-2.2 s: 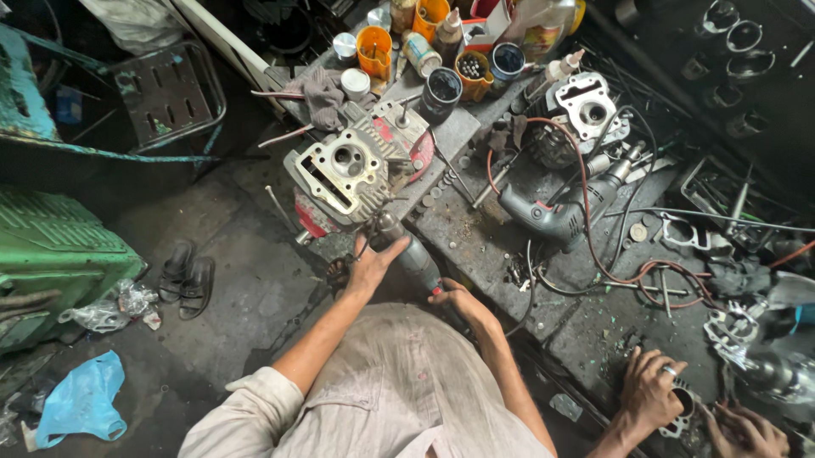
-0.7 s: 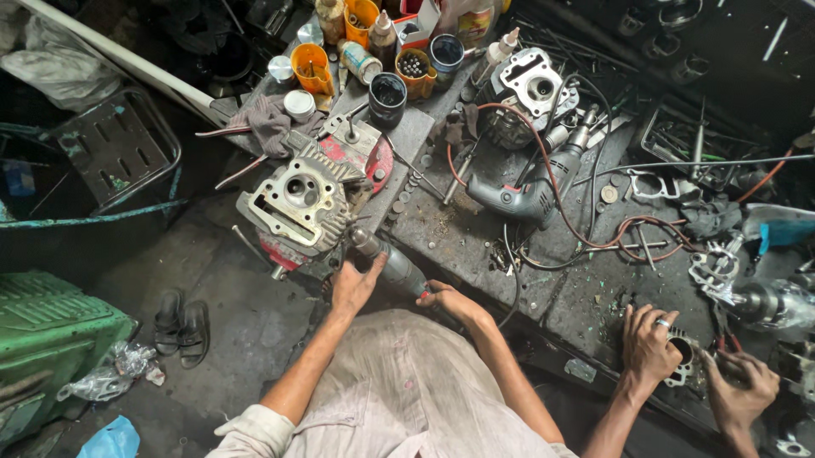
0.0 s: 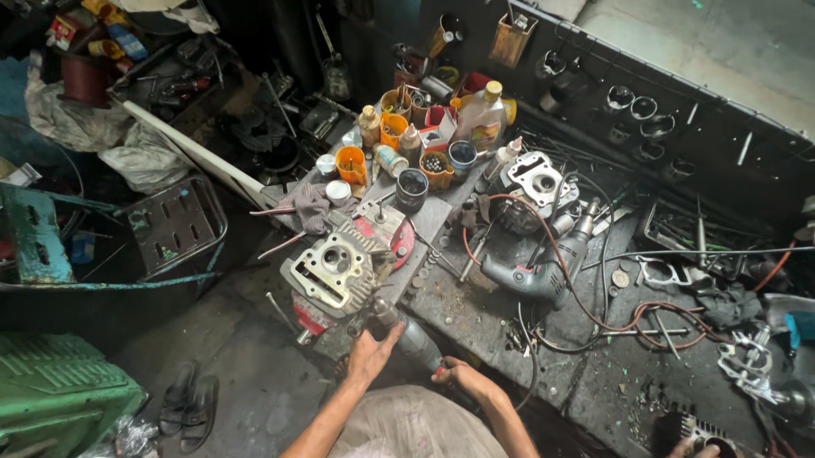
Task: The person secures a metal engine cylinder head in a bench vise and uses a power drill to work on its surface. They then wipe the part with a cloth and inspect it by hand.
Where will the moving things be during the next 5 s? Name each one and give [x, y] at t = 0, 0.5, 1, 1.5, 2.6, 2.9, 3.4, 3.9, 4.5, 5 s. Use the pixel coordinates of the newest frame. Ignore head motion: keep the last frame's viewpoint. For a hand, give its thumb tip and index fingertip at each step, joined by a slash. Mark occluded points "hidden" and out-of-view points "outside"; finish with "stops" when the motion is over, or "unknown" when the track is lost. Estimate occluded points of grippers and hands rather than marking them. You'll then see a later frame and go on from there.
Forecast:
left hand: [401, 326]/[389, 316] [404, 326]/[390, 318] [410, 326]/[390, 310] [410, 328]/[393, 317] [409, 331]/[386, 314] [409, 330]/[393, 314] [408, 332]/[399, 321] [410, 331]/[396, 316] [414, 328]/[393, 312] [423, 319]/[417, 345]
right hand: [432, 377]/[432, 366] [435, 378]/[438, 364] [441, 380]/[452, 361] [443, 383]/[452, 363] [439, 384]/[453, 361] [440, 383]/[453, 361] [440, 378]/[454, 359] [441, 378]/[455, 358] [442, 376]/[460, 359] [443, 366]/[448, 372]

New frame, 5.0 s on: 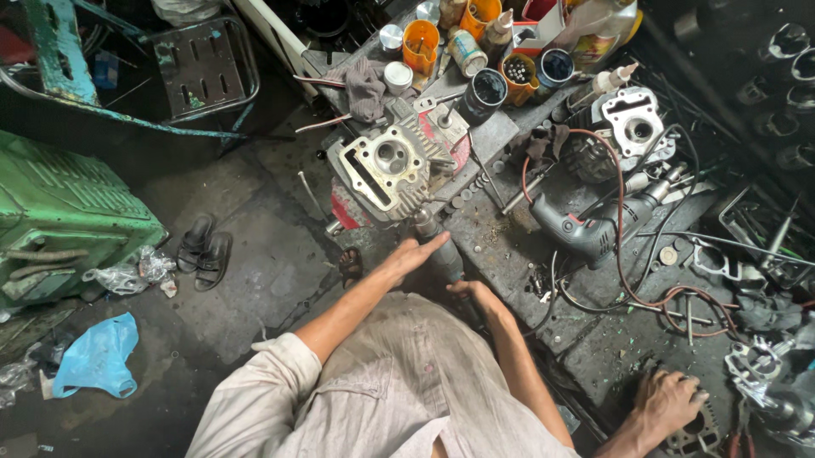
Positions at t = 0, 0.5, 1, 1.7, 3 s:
grey power drill with red switch: [443, 253] [445, 251] [446, 251] [445, 250] [455, 230]
left hand: [444, 237]/[429, 259] [448, 237]/[434, 246] [448, 236]/[434, 247] [449, 234]/[434, 243] [461, 216]/[434, 212]
right hand: [448, 285]/[450, 291] [447, 282]/[455, 284] [450, 281]/[455, 286] [453, 282]/[455, 284] [452, 260]/[460, 260]

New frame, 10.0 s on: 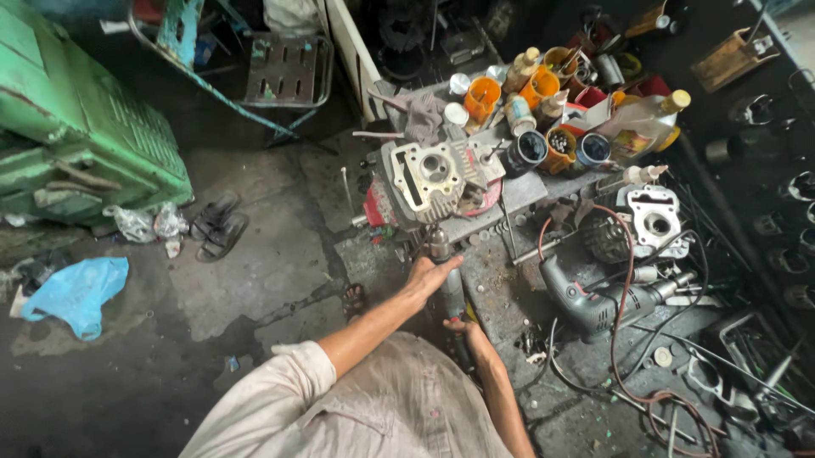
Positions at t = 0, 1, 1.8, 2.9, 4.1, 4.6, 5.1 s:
left hand: [461, 260]/[453, 254] [457, 268]/[448, 270] [453, 267]/[445, 265] [450, 268]/[443, 266] [455, 274]/[447, 265] [452, 274]/[439, 268] [453, 272]/[437, 255]
right hand: [447, 321]/[450, 330] [439, 326]/[440, 326] [436, 332]/[444, 319] [430, 330]/[433, 318] [440, 333]/[449, 323] [435, 331]/[438, 322] [448, 323]/[439, 332]

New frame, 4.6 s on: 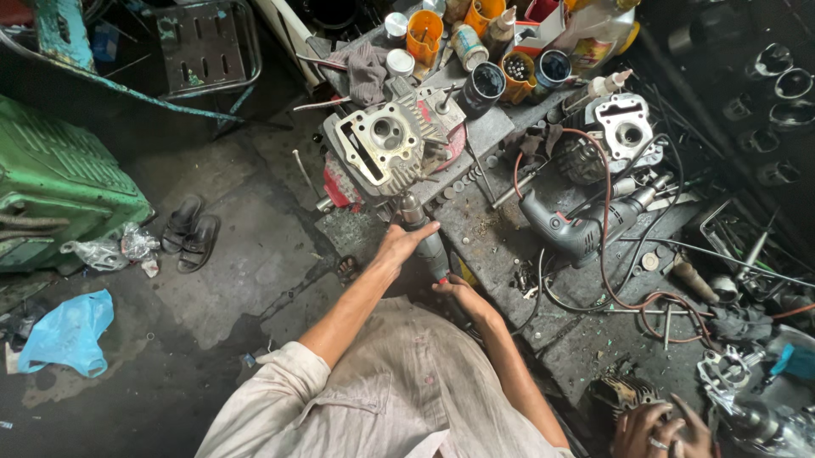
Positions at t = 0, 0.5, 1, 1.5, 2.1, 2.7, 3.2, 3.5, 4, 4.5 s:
left hand: [438, 228]/[424, 224] [438, 226]/[418, 213] [432, 224]/[419, 217] [434, 225]/[425, 223] [438, 226]/[425, 224] [437, 223]/[424, 217] [436, 225]/[422, 222] [434, 223]/[423, 222] [433, 216]/[418, 213] [423, 197]/[415, 196]
right hand: [434, 285]/[435, 275] [444, 275]/[439, 285] [444, 259]/[427, 283] [431, 282]/[429, 285] [435, 281]/[436, 290] [432, 280]/[432, 284] [433, 280]/[433, 283] [426, 280]/[433, 278] [427, 275]/[441, 269] [432, 271]/[433, 267]

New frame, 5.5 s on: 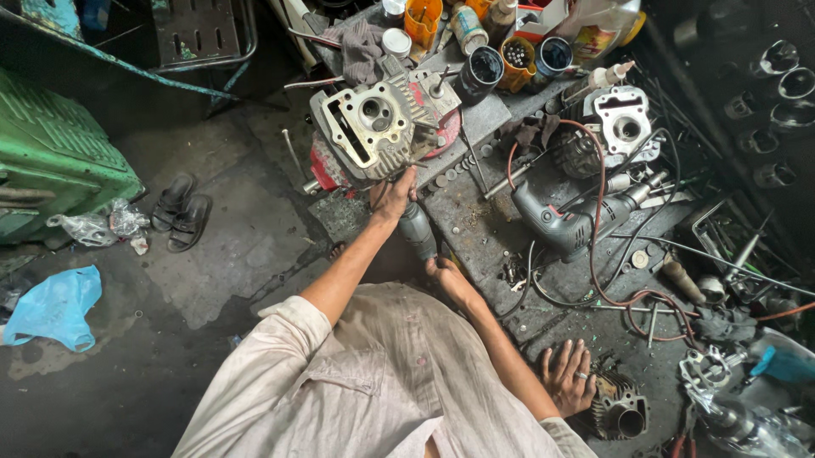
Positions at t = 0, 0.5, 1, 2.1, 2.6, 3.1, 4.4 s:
grey power drill with red switch: [415, 228] [421, 234] [419, 233] [419, 231] [419, 230] [413, 232] [394, 233]
left hand: [417, 163]/[417, 174] [415, 222]/[395, 201] [416, 223]/[401, 207] [417, 214]/[398, 204] [416, 213]/[399, 200] [409, 217]/[393, 213] [389, 223]/[382, 215]
right hand: [422, 256]/[426, 257] [441, 242]/[422, 252] [428, 251]/[422, 263] [427, 255]/[435, 261] [427, 255]/[440, 257] [423, 260]/[441, 262] [404, 265]/[409, 265]

